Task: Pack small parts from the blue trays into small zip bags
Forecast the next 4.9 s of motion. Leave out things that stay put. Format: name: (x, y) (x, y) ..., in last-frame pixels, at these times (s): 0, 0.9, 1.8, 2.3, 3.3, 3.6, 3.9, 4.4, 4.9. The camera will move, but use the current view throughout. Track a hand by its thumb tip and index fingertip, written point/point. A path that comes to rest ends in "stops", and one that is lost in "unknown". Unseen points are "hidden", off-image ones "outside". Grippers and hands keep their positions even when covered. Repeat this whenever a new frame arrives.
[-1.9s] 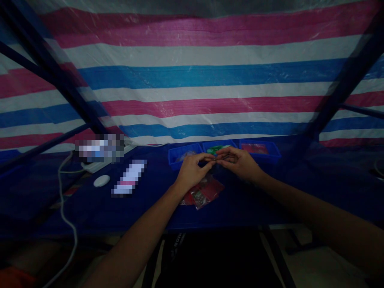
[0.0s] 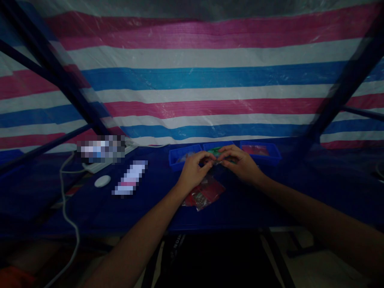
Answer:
small clear zip bag: (216, 159) (217, 160) (215, 158) (191, 149) hidden hidden hidden hidden hidden
small clear zip bag: hidden hidden hidden hidden (213, 168) (216, 160) stops
left hand: (213, 162)/(216, 160) (216, 164)/(218, 159) (210, 159)/(216, 156) (194, 150)/(195, 141) (200, 157)/(201, 156) (214, 166)/(218, 157) (215, 162)/(216, 160) (216, 163)/(217, 163) (215, 165)/(216, 165)
right hand: (221, 162)/(219, 161) (220, 162)/(223, 153) (223, 161)/(220, 161) (222, 160)/(218, 161) (219, 170)/(213, 168) (220, 162)/(219, 158) stops

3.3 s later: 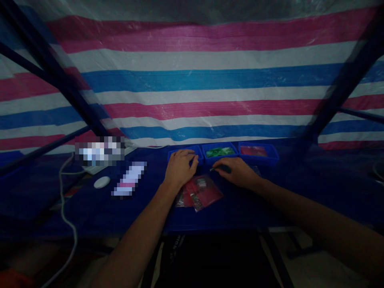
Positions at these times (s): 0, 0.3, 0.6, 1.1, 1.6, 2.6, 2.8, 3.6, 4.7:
small clear zip bag: (212, 169) (215, 161) (215, 161) (215, 163) (214, 163) (214, 165) (214, 164) (212, 162) (216, 162)
left hand: (199, 158)/(200, 157) (213, 167)/(217, 158) (213, 163)/(214, 160) (214, 164)/(215, 164) (214, 166)/(215, 166) (211, 168)/(214, 168) (211, 167)/(214, 167) (210, 161)/(216, 159) (214, 162)/(218, 158)
right hand: (218, 171)/(212, 169) (218, 163)/(217, 158) (218, 166)/(217, 159) (218, 164)/(217, 158) (217, 164)/(217, 158) (217, 167)/(216, 159) (217, 166)/(217, 157) (220, 165)/(217, 159) (220, 163)/(219, 157)

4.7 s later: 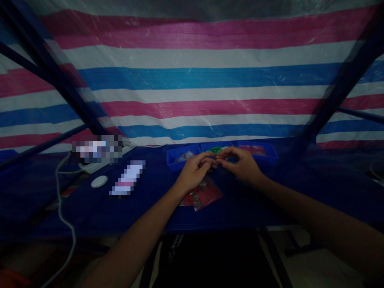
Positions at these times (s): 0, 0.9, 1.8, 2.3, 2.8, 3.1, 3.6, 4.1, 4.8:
small clear zip bag: (215, 161) (213, 162) (214, 161) (214, 161) (215, 160) (214, 158) (214, 160) (212, 161) (191, 154)
left hand: (213, 161)/(217, 157) (212, 162)/(216, 158) (215, 166)/(210, 158) (213, 161)/(207, 153) (214, 161)/(211, 158) (211, 160)/(213, 158) (211, 162)/(214, 160) (213, 160)/(214, 162) (190, 155)/(191, 152)
right hand: (219, 162)/(219, 157) (219, 162)/(217, 157) (218, 163)/(217, 156) (216, 165)/(215, 158) (219, 160)/(218, 158) (221, 158)/(216, 156) (223, 159)/(216, 158) (221, 168)/(213, 170) (222, 169)/(215, 166)

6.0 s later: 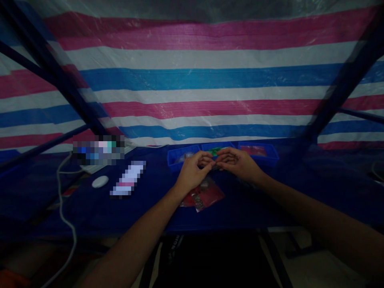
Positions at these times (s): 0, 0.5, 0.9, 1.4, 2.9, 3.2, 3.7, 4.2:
left hand: (216, 164)/(214, 158) (215, 164)/(211, 156) (215, 166)/(213, 156) (214, 166)/(212, 156) (215, 163)/(213, 154) (210, 158)/(209, 151) (214, 161)/(216, 157) (217, 165)/(217, 163)

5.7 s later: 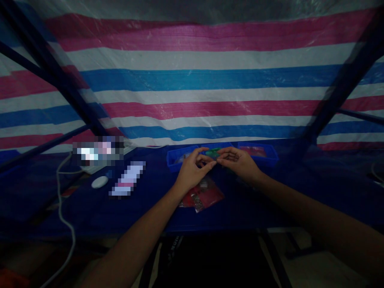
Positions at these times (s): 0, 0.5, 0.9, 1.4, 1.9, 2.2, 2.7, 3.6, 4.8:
red zip bag: (209, 191) (209, 191) (208, 191) (208, 187) (217, 170) (218, 164) (216, 166) (215, 162) (213, 163)
small clear zip bag: (213, 156) (211, 155) (189, 155) hidden hidden hidden hidden hidden hidden
left hand: (215, 163)/(211, 152) (206, 159)/(207, 156) (184, 155)/(191, 157) (199, 158)/(206, 157) (212, 171)/(212, 161) (209, 162)/(210, 159) (209, 161)/(211, 162) (211, 164)/(211, 160) (213, 168)/(214, 166)
right hand: (219, 161)/(219, 154) (219, 161)/(217, 157) (214, 193)/(208, 180) (213, 182)/(210, 181) (221, 157)/(220, 163) (223, 155)/(218, 160) (218, 165)/(215, 160) (219, 163)/(218, 158) (218, 163)/(218, 153)

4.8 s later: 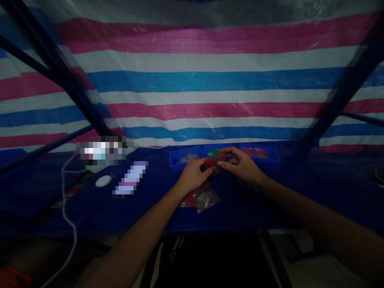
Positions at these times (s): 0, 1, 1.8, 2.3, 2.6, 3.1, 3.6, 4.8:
red zip bag: (215, 164) (211, 162) (239, 142) (252, 147) (253, 149) (256, 153) stops
clear bag of green parts: hidden hidden (236, 170) (236, 170) (236, 170) (236, 170) (236, 169) (217, 163)
left hand: (215, 168)/(216, 167) (213, 165)/(213, 147) (214, 169)/(212, 148) (213, 168)/(212, 146) (213, 168)/(214, 149) (213, 169)/(216, 153) (214, 170)/(218, 156) (218, 168)/(217, 169)
right hand: (221, 164)/(221, 154) (221, 162)/(219, 160) (242, 140)/(242, 140) (260, 141)/(260, 139) unknown

